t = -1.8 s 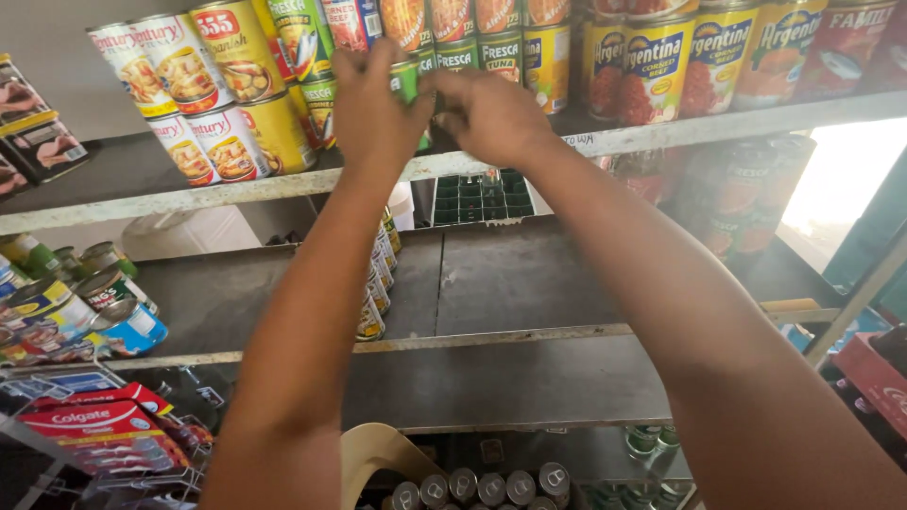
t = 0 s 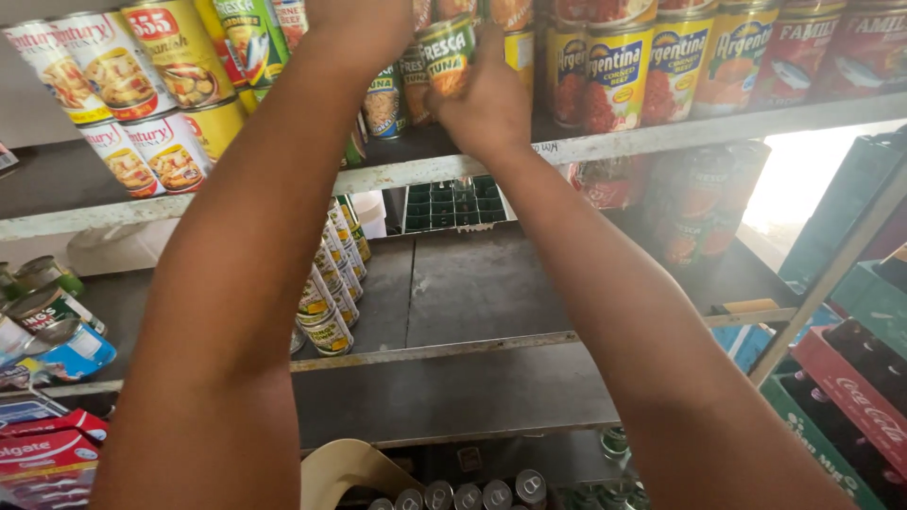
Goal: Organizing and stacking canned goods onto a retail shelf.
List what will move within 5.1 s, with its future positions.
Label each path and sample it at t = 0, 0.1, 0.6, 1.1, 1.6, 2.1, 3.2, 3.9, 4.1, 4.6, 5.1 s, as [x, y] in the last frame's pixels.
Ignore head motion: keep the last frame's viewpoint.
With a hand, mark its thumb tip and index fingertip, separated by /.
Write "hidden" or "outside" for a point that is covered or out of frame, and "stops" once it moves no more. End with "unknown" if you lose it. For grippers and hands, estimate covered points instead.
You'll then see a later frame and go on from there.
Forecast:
green and orange Fresca tuna can: [451, 60] [451, 61] [459, 65] [468, 69] [476, 75] hidden [683, 254] [764, 200] [761, 197] [763, 197] [772, 191]
green and blue Fresca tuna can: [383, 102] [383, 102] [409, 113] [426, 92] [416, 95] [457, 162] [650, 297] [728, 245] [722, 244] [727, 245] [738, 247]
left hand: [410, 13]/[406, 10] [391, 22]/[388, 19] [392, 50]/[393, 37] [437, 103]/[420, 31] [442, 115]/[369, 53] [480, 192]/[420, 110] [669, 320]/[634, 265] [738, 242]/[712, 215] [733, 243]/[711, 218] [734, 252]/[717, 233] [736, 247]/[724, 249]
right hand: [430, 94]/[481, 30] [431, 97]/[482, 32] [435, 94]/[489, 36] [448, 97]/[504, 25] [464, 105]/[497, 75] [490, 105]/[505, 105] [669, 291]/[702, 233] [749, 231]/[794, 193] [749, 230]/[793, 193] [749, 229]/[797, 193] [770, 234]/[822, 194]

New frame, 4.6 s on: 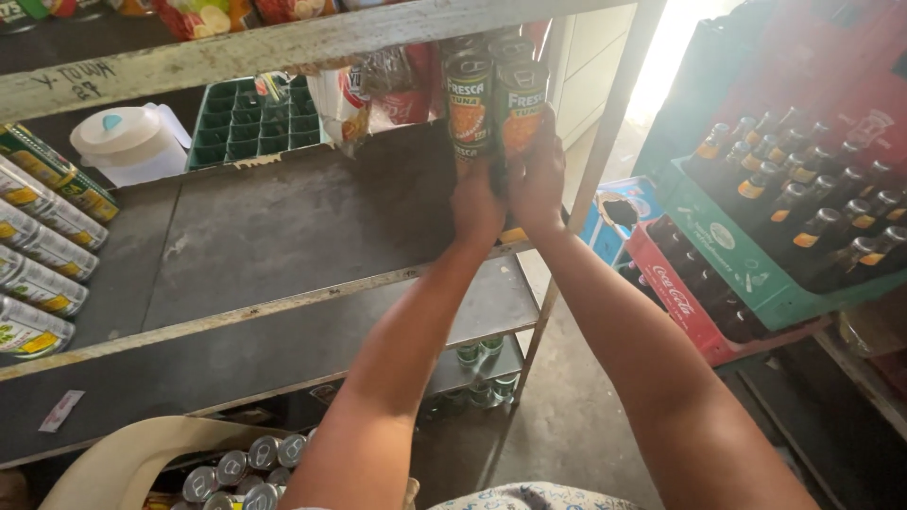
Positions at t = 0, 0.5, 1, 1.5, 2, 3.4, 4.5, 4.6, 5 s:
green and orange Fresca tuna can: hidden hidden hidden outside outside hidden [459, 148] [460, 141] [465, 129]
green and orange Fresca tuna can: hidden hidden hidden hidden outside outside [461, 199] [462, 193] [465, 188]
left hand: [510, 179]/[493, 157] [505, 174]/[495, 176] [175, 154]/[147, 139] outside outside outside [471, 202]/[433, 159] [472, 195]/[435, 157] [475, 195]/[435, 150]
right hand: [513, 152]/[553, 105] [512, 159]/[551, 106] [137, 139]/[66, 46] outside outside unknown

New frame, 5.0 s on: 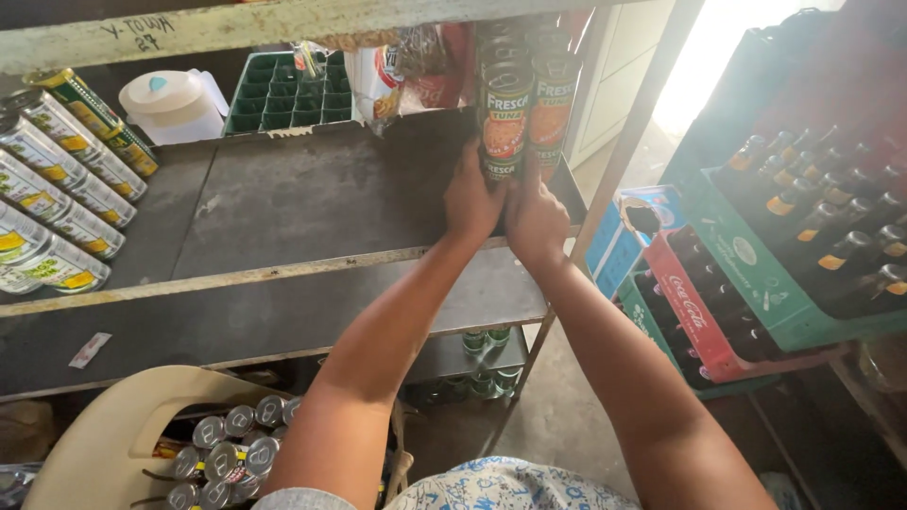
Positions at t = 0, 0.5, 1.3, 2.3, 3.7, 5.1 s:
left hand: [509, 180]/[476, 134] [510, 186]/[470, 147] [486, 221]/[476, 207] [292, 257]/[291, 231] outside unknown
right hand: [512, 186]/[534, 144] [513, 192]/[537, 150] [499, 215]/[506, 204] [278, 233]/[293, 244] outside outside

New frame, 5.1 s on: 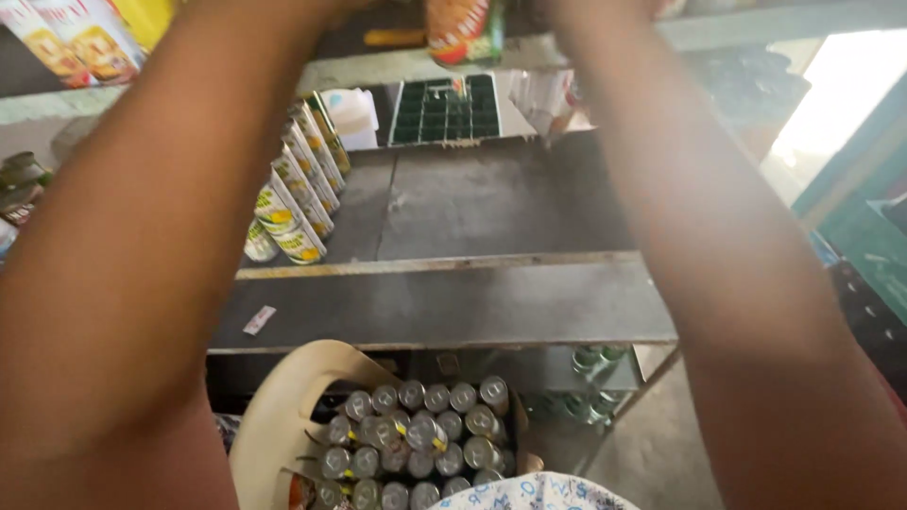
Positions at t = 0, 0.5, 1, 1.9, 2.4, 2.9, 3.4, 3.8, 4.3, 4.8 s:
green and orange Fresca tuna can: hidden [681, 126] [732, 165] [749, 160] [763, 157] stops
green and orange Fresca tuna can: hidden [665, 217] [710, 223] [717, 211] [721, 216] stops
right hand: [490, 15]/[513, 13] [669, 158]/[700, 122] [716, 200]/[762, 162] [732, 207]/[773, 174] [735, 232]/[771, 195] [583, 155]/[589, 105] outside [403, 11]/[408, 7] [398, 17]/[407, 20] [385, 21]/[396, 10]

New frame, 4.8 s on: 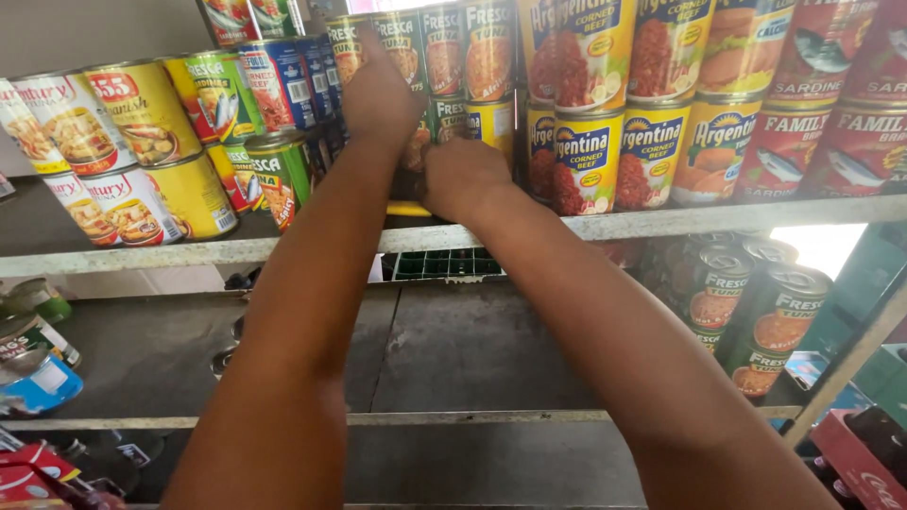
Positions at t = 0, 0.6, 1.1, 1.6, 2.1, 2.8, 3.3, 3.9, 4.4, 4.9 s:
green and orange Fresca tuna can: [452, 125] [452, 125] [445, 126] [438, 126] [460, 121] [459, 97] [590, 196] [747, 345] [736, 303] [726, 306]
green and orange Fresca tuna can: [417, 139] [417, 139] [417, 139] [425, 142] [432, 144] [427, 163] [478, 170] [661, 346] [685, 339] [689, 344]
left hand: [420, 97]/[361, 26] [414, 53]/[388, 18] [429, 45]/[411, 30] [408, 115]/[416, 95] [420, 100]/[427, 89] [434, 145]/[420, 106] [499, 190]/[446, 122] [678, 376]/[648, 315] [708, 353]/[666, 308] [702, 356]/[677, 312]
right hand: [431, 187]/[439, 176] [438, 168]/[443, 130] [424, 127]/[474, 34] [425, 170]/[466, 88] [447, 163]/[488, 77] [443, 128]/[492, 59] [537, 236]/[661, 175] [703, 373]/[782, 338] [717, 328]/[778, 282] [717, 328]/[777, 284]

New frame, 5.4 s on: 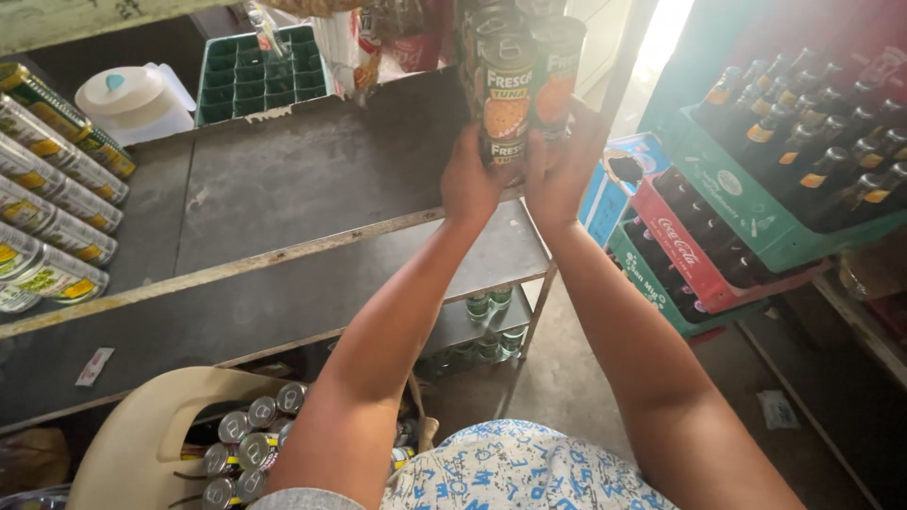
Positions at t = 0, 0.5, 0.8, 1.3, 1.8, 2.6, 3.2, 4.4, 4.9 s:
left hand: [520, 162]/[480, 121] [516, 159]/[475, 121] [478, 183]/[446, 131] outside outside outside outside outside outside
right hand: [534, 134]/[570, 100] [526, 148]/[566, 106] [487, 151]/[530, 108] [123, 1]/outside outside outside outside outside outside

